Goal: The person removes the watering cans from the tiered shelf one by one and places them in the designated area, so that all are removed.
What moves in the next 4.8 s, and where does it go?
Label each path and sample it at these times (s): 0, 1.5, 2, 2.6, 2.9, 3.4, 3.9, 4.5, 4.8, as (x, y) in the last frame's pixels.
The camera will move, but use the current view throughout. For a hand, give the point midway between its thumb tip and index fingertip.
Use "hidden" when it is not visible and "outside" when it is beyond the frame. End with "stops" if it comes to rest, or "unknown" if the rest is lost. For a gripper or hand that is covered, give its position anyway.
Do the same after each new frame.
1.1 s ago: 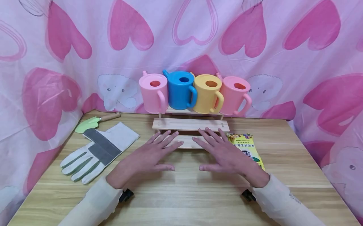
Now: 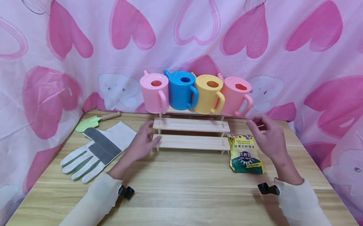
coral pink watering can: (235, 96) (235, 96) (235, 96) (235, 96) (236, 96) (241, 96) (252, 102) (277, 118) (283, 122)
left hand: (157, 128) (159, 138) stops
right hand: (250, 120) (251, 103) (249, 104) (249, 104) (250, 104) (256, 105) (271, 112) (297, 129) (303, 133)

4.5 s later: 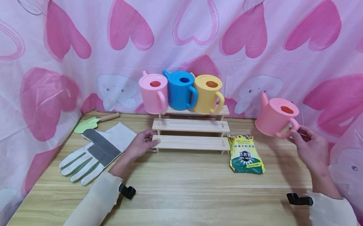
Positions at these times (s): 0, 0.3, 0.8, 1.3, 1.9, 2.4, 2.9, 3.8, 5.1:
coral pink watering can: (277, 117) (281, 121) (286, 123) (286, 125) (286, 125) (289, 124) stops
right hand: (297, 128) (302, 132) (306, 135) (306, 138) (307, 139) (309, 134) (282, 119) (225, 104) (221, 102)

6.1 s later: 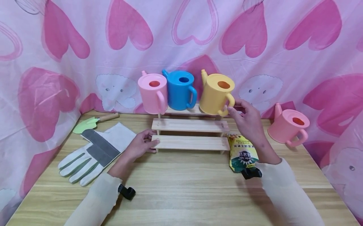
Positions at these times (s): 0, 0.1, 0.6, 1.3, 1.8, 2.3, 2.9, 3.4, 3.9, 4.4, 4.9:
yellow watering can: (217, 95) (220, 95) (242, 98) (268, 112) (271, 120) (267, 124) stops
right hand: (230, 105) (234, 106) (256, 111) (283, 124) (283, 132) (280, 136) (276, 139) (277, 138) (283, 130) (255, 117) (216, 107)

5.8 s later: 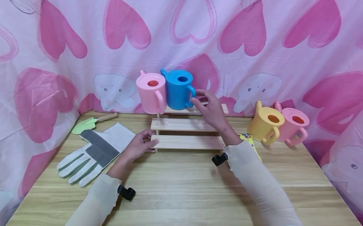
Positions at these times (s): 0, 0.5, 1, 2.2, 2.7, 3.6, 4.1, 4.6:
blue watering can: (179, 90) (179, 90) (181, 90) (214, 104) (256, 121) (321, 158) hidden hidden
right hand: (193, 95) (193, 95) (194, 96) (233, 117) (277, 138) (343, 179) unknown

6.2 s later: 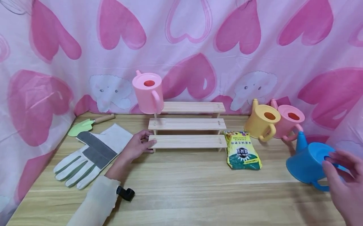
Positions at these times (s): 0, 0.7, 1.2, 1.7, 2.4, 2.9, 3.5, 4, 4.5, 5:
light pink watering can: (148, 93) (148, 93) (148, 93) (148, 93) (148, 93) (148, 93) (159, 96) (180, 104) (211, 117) (249, 134)

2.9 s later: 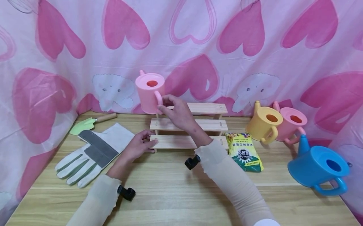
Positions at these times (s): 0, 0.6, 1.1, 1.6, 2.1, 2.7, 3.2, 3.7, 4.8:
light pink watering can: (151, 93) (161, 96) (182, 104) (213, 118) (251, 136) (284, 154) (292, 160) (291, 163) (288, 164)
right hand: (157, 104) (168, 108) (191, 120) (224, 135) (263, 153) (300, 174) (308, 180) (306, 183) (303, 184)

